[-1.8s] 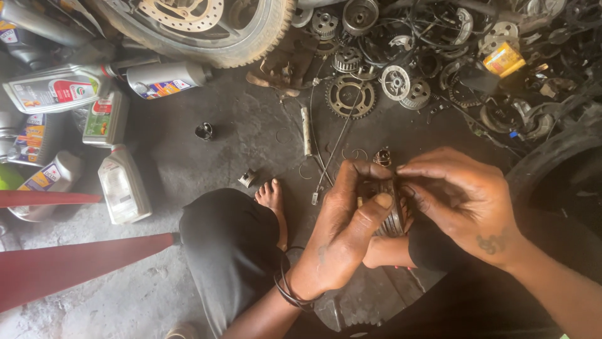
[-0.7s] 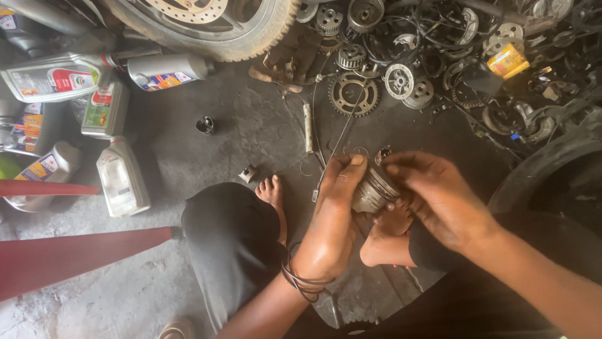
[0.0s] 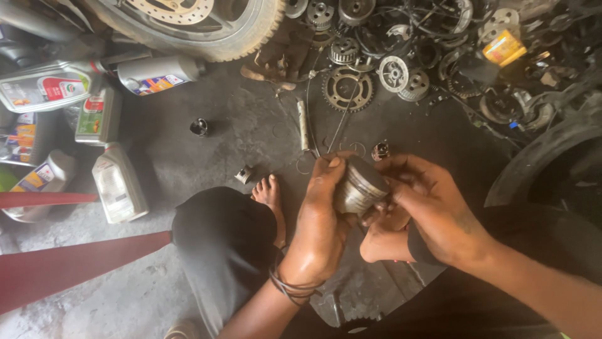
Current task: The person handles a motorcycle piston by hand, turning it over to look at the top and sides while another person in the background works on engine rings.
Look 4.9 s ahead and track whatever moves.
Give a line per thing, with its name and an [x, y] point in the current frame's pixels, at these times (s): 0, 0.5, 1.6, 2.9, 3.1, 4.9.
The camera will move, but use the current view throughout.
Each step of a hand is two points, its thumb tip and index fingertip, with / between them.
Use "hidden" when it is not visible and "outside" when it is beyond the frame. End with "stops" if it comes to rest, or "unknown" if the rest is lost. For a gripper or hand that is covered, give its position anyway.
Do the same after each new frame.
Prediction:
grooved metal motorcycle piston: [360, 186] [362, 190] [361, 187] [364, 178] [365, 178] [377, 186]
left hand: [334, 160]/[354, 156] [337, 161]/[365, 166] [336, 163]/[357, 157] [339, 162]/[353, 149] [334, 159]/[352, 148] [359, 173]/[357, 167]
right hand: [387, 185]/[375, 173] [389, 180]/[375, 172] [399, 219]/[393, 201] [389, 203]/[396, 182] [390, 209]/[393, 193] [388, 204]/[395, 143]

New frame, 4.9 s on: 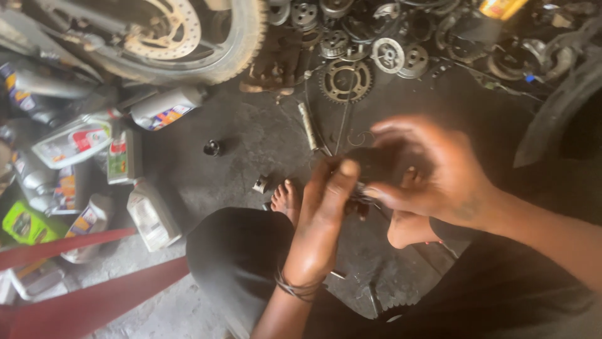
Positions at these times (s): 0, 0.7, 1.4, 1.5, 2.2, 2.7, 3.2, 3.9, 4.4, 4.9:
grooved metal motorcycle piston: [365, 177] [365, 186] [328, 195] [309, 189] [339, 254] [270, 158] [271, 165] [279, 159] [300, 169] [324, 191]
left hand: [343, 168]/[344, 161] [339, 182]/[358, 151] [287, 188]/[336, 160] [272, 182]/[323, 150] [269, 212]/[255, 180] [260, 158]/[278, 148] [241, 162]/[272, 150] [248, 153]/[281, 149] [276, 156]/[292, 150] [313, 175]/[330, 165]
right hand: [376, 194]/[373, 132] [381, 226]/[372, 134] [399, 182]/[392, 175] [382, 176]/[379, 169] [344, 168]/[343, 159] [379, 141]/[377, 129] [360, 181]/[354, 172] [353, 188]/[346, 177] [357, 174]/[354, 166] [381, 138]/[380, 134]

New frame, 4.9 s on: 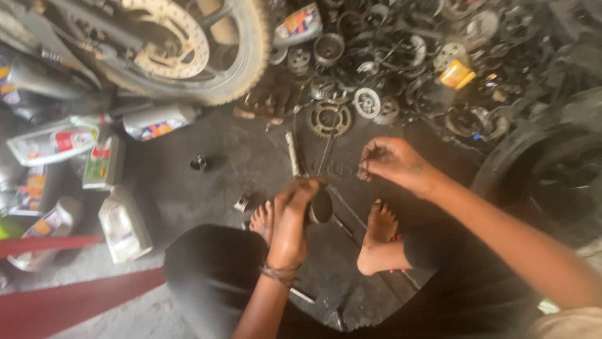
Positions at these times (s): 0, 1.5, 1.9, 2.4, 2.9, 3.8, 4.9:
grooved metal motorcycle piston: [317, 206] [319, 190] [323, 189] [319, 187] [320, 194] [326, 203] [330, 230]
thin metal piston ring: hidden [346, 165] [342, 173] [334, 185] [332, 192] [343, 206] [350, 242]
left hand: [309, 190]/[323, 184] [313, 173]/[321, 179] [305, 174]/[326, 176] [310, 179]/[320, 168] [308, 184]/[324, 171] [338, 202]/[340, 187] [338, 227]/[337, 207]
right hand: [365, 167]/[364, 164] [364, 164]/[361, 156] [358, 176]/[357, 167] [347, 200]/[344, 191] [350, 205]/[344, 191] [356, 204]/[352, 190] [363, 230]/[351, 216]

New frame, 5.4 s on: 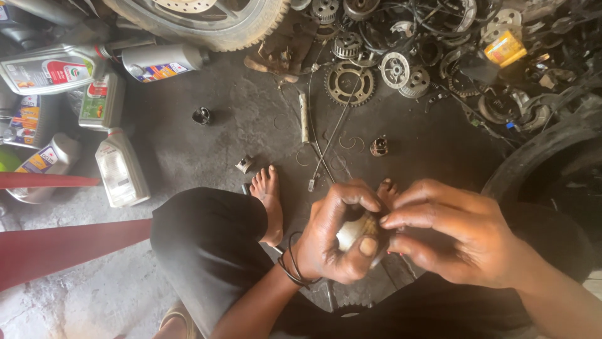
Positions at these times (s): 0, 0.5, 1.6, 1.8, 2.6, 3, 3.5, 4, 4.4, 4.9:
grooved metal motorcycle piston: [362, 235] [367, 240] [368, 191] [364, 185] [365, 175] [363, 173] [364, 176] [360, 172] [364, 173] [369, 187]
thin metal piston ring: [382, 249] [387, 260] hidden hidden hidden hidden hidden hidden hidden hidden
left hand: [374, 238]/[370, 203] [377, 246]/[374, 205] [343, 175]/[373, 163] [339, 168]/[368, 158] [335, 161]/[361, 161] [332, 159]/[355, 156] [333, 162]/[356, 147] [325, 155]/[345, 148] [331, 152]/[346, 139] [345, 166]/[363, 134]
right hand: [399, 244]/[391, 221] [402, 250]/[393, 232] [395, 210]/[394, 194] [395, 204]/[393, 191] [388, 205]/[388, 189] [385, 199]/[383, 189] [391, 189]/[393, 166] [390, 173]/[386, 175] [399, 170]/[392, 182] [405, 181]/[401, 191]

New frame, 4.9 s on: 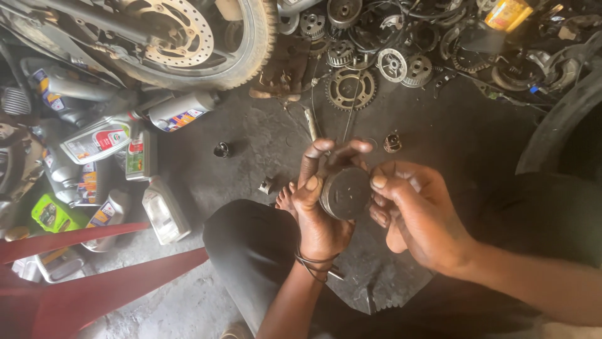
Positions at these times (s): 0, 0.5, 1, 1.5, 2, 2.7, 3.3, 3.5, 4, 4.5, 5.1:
grooved metal motorcycle piston: [345, 193] [339, 182] [340, 170] [340, 165] [336, 170] [360, 180] [343, 196] [341, 197] [338, 197] [344, 194] [342, 184]
left hand: [313, 179]/[330, 147] [305, 169]/[323, 145] [310, 158]/[323, 147] [310, 162]/[332, 138] [295, 162]/[343, 141] [329, 166]/[352, 167] [306, 165]/[356, 167] [308, 165]/[350, 164] [294, 179]/[341, 167] [303, 189]/[338, 164] [299, 188]/[334, 157]
right hand: [381, 182]/[380, 192] [375, 178]/[366, 186] [363, 187]/[371, 176] [357, 182]/[367, 161] [375, 193]/[363, 146] [375, 214]/[362, 153] [353, 231]/[369, 166] [346, 235]/[365, 175] [341, 234]/[374, 188] [351, 231]/[379, 185] [354, 222]/[380, 178]

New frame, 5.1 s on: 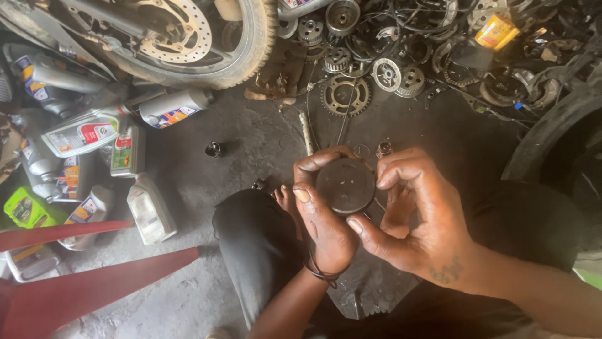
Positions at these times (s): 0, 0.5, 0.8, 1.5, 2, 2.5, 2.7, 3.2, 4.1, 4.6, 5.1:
grooved metal motorcycle piston: [345, 186] [345, 181] [345, 182] [344, 179] [345, 175] [359, 174] [358, 176] [360, 178] [359, 186] stops
left hand: [303, 189]/[337, 160] [300, 177]/[335, 156] [305, 172]/[333, 155] [295, 171]/[321, 144] [303, 162]/[337, 141] [372, 203]/[338, 134] [380, 206]/[340, 140] [382, 205]/[343, 147] [376, 209]/[329, 149] [368, 207]/[343, 182] [379, 212]/[348, 188]
right hand: [355, 225]/[383, 182] [353, 222]/[382, 180] [350, 218]/[383, 178] [349, 216]/[381, 172] [359, 208]/[372, 171] [399, 193]/[393, 161] [388, 193]/[386, 169] [389, 189]/[390, 176] [375, 201]/[387, 190] [371, 198]/[384, 185] [368, 201]/[382, 186]

